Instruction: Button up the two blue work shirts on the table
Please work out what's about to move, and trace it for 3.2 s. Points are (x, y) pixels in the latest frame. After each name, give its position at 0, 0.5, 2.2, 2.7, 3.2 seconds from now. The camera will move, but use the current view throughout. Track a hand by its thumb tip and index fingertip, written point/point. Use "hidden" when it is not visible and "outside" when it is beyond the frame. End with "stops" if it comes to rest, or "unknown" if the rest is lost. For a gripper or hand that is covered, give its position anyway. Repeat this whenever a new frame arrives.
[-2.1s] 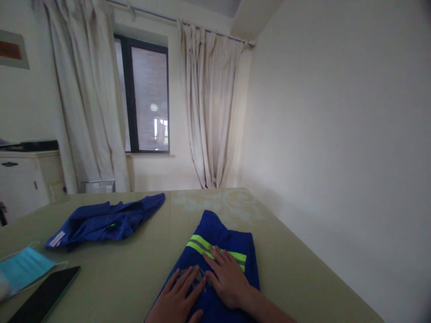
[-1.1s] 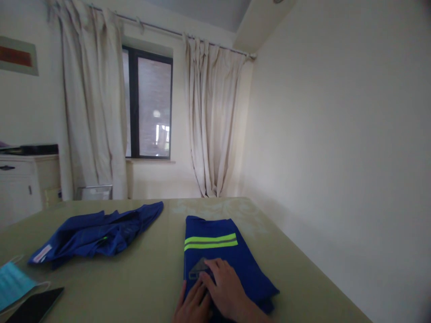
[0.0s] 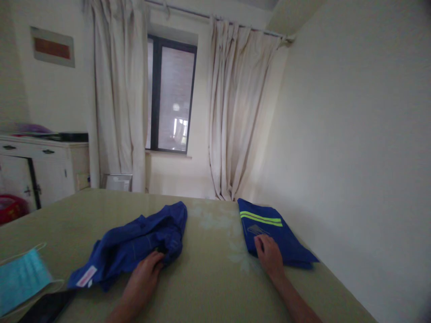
unfolded blue short-sleeved work shirt: (136, 246) (217, 294) (198, 282) (218, 302) (199, 312)
left hand: (160, 262)/(167, 257) (193, 276)/(193, 254) (69, 197)/(90, 205) unknown
right hand: (256, 238)/(255, 241) (234, 285)/(234, 267) (363, 175)/(343, 171) (415, 75)/(391, 95) (259, 308)/(257, 275)

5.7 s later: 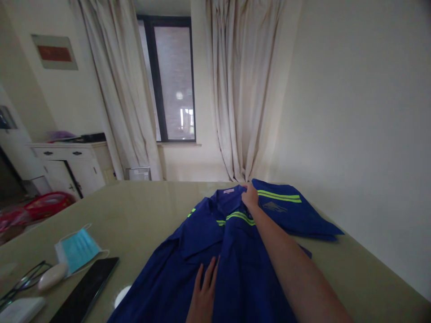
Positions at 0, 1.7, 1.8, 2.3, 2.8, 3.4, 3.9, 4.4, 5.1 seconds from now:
unfolded blue short-sleeved work shirt: (219, 262) (222, 257) (224, 257) (225, 250) (226, 259) (225, 253) (226, 254) (225, 254) (226, 258)
right hand: (237, 190)/(240, 186) (291, 199)/(284, 189) (282, 211)/(275, 196) (233, 245)/(231, 227) (234, 312)/(237, 290) (237, 279)/(234, 276) (243, 278)/(243, 279) (239, 281)/(240, 283) (237, 289)/(235, 289)

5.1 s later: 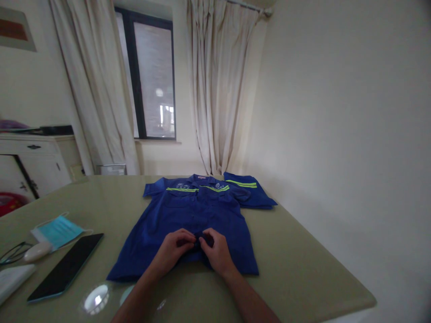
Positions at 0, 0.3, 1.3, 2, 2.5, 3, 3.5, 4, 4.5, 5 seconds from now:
left hand: (193, 243)/(196, 242) (194, 244)/(193, 242) (193, 244)/(190, 239) (192, 245)/(191, 242) (193, 238)/(186, 238) (191, 238)/(183, 236) (191, 235)/(188, 235) (190, 238)/(191, 234) (191, 236)/(193, 232) (191, 235)/(193, 235)
right hand: (201, 238)/(200, 238) (198, 244)/(196, 242) (197, 244)/(194, 245) (199, 244)/(197, 244) (197, 242)/(195, 246) (195, 247)/(194, 244) (194, 250)/(195, 249) (190, 236)/(196, 236) (200, 233)/(197, 227) (199, 235)/(196, 233)

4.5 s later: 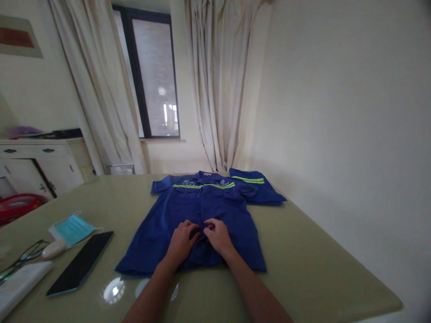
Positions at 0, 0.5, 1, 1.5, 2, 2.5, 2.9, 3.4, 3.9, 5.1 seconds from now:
right hand: (207, 231)/(203, 224) (205, 233)/(202, 231) (203, 233)/(200, 229) (204, 227)/(205, 220) (200, 231)/(203, 228) (205, 223)/(206, 221) (208, 221)/(207, 218) (200, 231)/(203, 229) (203, 226)/(205, 227) (204, 232)/(199, 233)

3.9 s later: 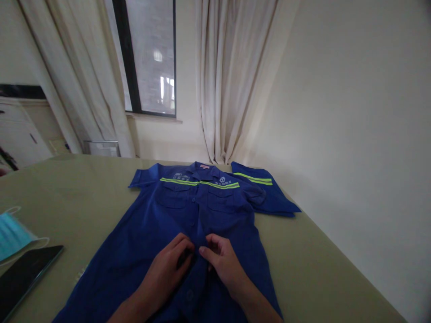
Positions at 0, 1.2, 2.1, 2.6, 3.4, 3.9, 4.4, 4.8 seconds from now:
left hand: (191, 254)/(195, 257) (192, 256)/(197, 253) (190, 256)/(194, 254) (194, 250)/(194, 252) (192, 257)/(198, 253) (186, 252)/(193, 249) (185, 254)/(189, 267) (194, 244)/(199, 243)
right hand: (198, 248)/(200, 246) (198, 255)/(191, 255) (199, 252)/(195, 255) (201, 256)/(195, 256) (197, 247)/(196, 254) (203, 249)/(208, 263) (200, 252)/(201, 242) (208, 244)/(203, 237)

